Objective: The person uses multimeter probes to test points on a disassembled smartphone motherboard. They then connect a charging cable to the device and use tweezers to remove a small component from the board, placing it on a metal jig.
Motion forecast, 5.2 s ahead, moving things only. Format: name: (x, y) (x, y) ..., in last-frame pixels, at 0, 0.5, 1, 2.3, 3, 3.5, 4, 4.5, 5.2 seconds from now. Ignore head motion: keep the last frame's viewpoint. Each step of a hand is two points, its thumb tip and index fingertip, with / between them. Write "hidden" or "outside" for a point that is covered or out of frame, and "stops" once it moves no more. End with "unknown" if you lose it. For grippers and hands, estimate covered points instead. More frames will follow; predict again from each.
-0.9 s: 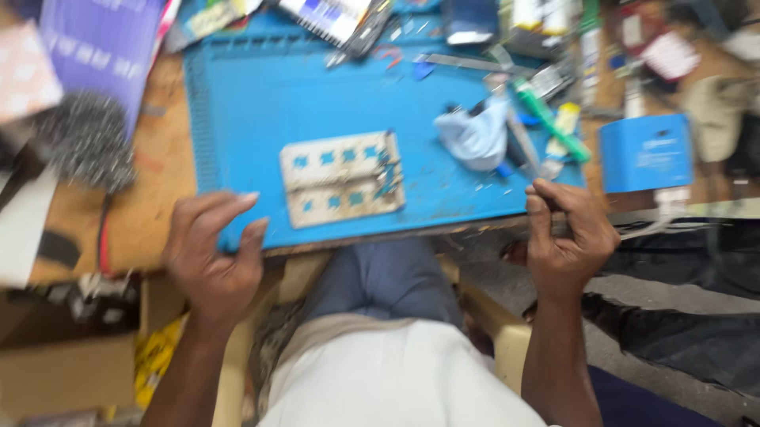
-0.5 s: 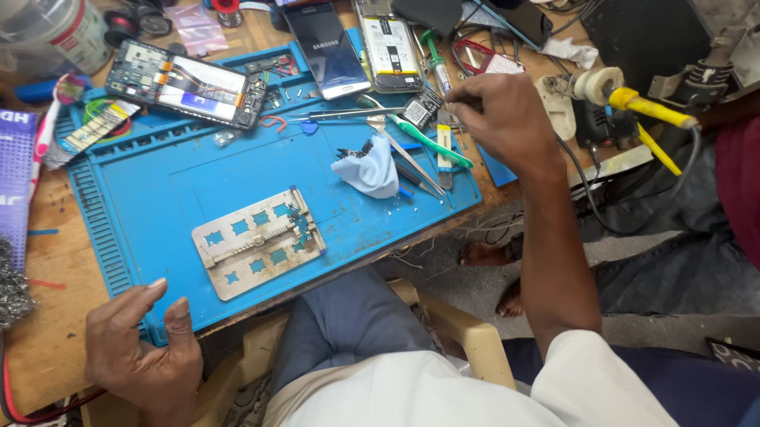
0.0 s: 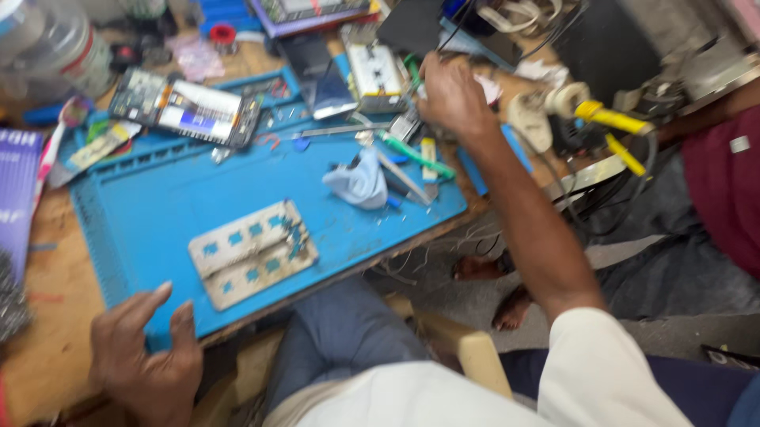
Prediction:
flux syringe with green plunger: (419, 85) (461, 61) (409, 173) (353, 204) (352, 206) (351, 197) (346, 200) (349, 199) (353, 203)
left hand: (182, 307)/(162, 299) (195, 298)/(168, 283) (214, 275)/(174, 250) (212, 282)/(166, 265) stops
right hand: (424, 93)/(424, 67) (462, 75)/outside (408, 187)/(481, 143) (368, 202)/(413, 172) (366, 206)/(410, 173) (366, 196)/(414, 162) stops

